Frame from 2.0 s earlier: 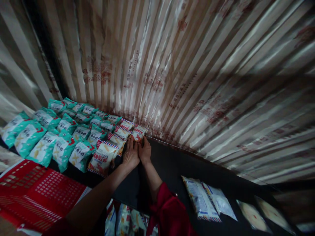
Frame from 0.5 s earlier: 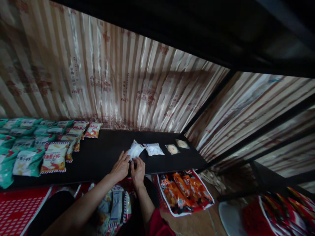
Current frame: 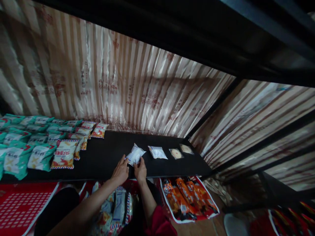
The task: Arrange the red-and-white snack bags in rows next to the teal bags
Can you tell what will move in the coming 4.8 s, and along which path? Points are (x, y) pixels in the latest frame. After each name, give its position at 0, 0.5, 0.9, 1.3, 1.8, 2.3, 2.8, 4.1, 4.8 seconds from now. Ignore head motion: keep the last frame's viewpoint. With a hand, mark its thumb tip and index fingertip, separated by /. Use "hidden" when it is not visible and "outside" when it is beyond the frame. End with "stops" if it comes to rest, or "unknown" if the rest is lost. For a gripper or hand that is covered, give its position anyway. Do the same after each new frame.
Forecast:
red-and-white snack bag: (135, 155) (120, 172) (111, 173) (106, 177) (99, 187) (95, 193) (103, 191) (102, 175) (99, 186)
left hand: (126, 168)/(127, 159) (111, 186)/(113, 173) (103, 190)/(107, 175) (100, 191)/(102, 178) (92, 196)/(95, 183) (86, 186)/(87, 190) (96, 176)/(95, 186) (101, 179)/(99, 173) (97, 185)/(100, 178)
right hand: (135, 164)/(140, 157) (119, 185)/(124, 171) (109, 187)/(113, 177) (111, 185)/(110, 182) (107, 189)/(116, 169) (105, 185)/(106, 182) (115, 178)/(113, 182) (108, 183)/(104, 186) (103, 180)/(102, 178)

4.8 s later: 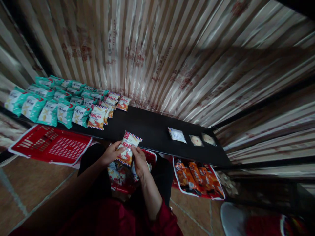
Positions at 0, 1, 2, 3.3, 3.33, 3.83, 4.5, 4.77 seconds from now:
red-and-white snack bag: (128, 148) (122, 146) (125, 128) (126, 110) (126, 110) (126, 106) (123, 105) (123, 105)
left hand: (128, 147)/(127, 143) (121, 135)/(121, 139) (118, 136)/(118, 130) (121, 125)/(123, 116) (121, 124)/(124, 116) (121, 122)/(123, 115) (120, 120)/(122, 112) (120, 120)/(121, 112)
right hand: (132, 145)/(129, 144) (122, 148)/(122, 146) (124, 131)/(126, 131) (125, 114)/(128, 112) (125, 114)/(128, 112) (125, 110)/(127, 108) (123, 109)/(127, 105) (123, 109)/(127, 105)

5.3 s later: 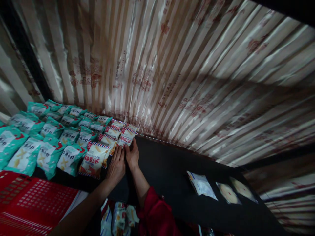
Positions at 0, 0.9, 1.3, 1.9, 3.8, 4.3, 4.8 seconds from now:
left hand: (121, 161)/(125, 149) (129, 172)/(133, 161) (141, 199)/(147, 185) outside unknown

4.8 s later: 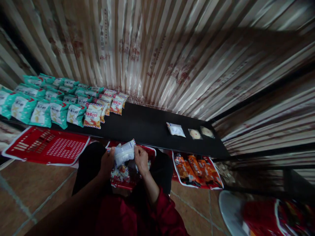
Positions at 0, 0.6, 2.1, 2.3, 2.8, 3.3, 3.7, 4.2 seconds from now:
red-and-white snack bag: (124, 153) (122, 150) (119, 148) (120, 148) (118, 151) (117, 150) (118, 154) (114, 156)
right hand: (137, 146)/(133, 151) (134, 143)/(132, 149) (122, 146)/(121, 148) (122, 146)/(121, 149) (121, 146)/(120, 151) unknown

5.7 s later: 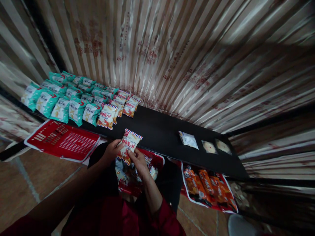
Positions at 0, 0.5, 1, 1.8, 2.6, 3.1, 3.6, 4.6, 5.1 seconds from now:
red-and-white snack bag: (129, 144) (132, 138) (132, 134) (132, 118) (129, 112) (128, 111) (128, 110) (126, 113) (126, 113)
left hand: (126, 144)/(125, 143) (125, 142)/(125, 140) (123, 138)/(122, 136) (124, 134)/(128, 128) (124, 129)/(128, 123) (125, 129)/(127, 123) (126, 128)/(127, 119) (132, 153)/(139, 152) (148, 181)/(147, 180)
right hand: (129, 150)/(128, 149) (131, 145)/(131, 143) (130, 138)/(131, 137) (131, 124)/(132, 123) (129, 118)/(134, 112) (129, 117)/(136, 110) (129, 116)/(136, 110) (156, 141)/(155, 137) (156, 171)/(154, 166)

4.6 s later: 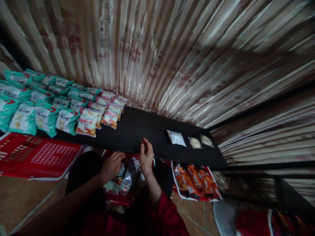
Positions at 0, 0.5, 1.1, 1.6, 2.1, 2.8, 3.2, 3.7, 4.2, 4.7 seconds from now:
red-and-white snack bag: hidden (140, 181) (130, 181) (122, 173) (118, 169) (118, 162) (116, 163) (116, 169) (112, 168) (113, 159)
left hand: (119, 161)/(127, 159) (139, 188)/(139, 187) (130, 181)/(129, 184) (122, 169)/(120, 173) unknown
right hand: (144, 145)/(143, 140) (147, 175)/(145, 170) (135, 178)/(135, 171) (122, 186)/(127, 165) (122, 182)/(126, 162) (121, 173)/(128, 157) (116, 177)/(125, 160) (118, 173)/(118, 164) (114, 170)/(112, 164) (115, 160)/(114, 156)

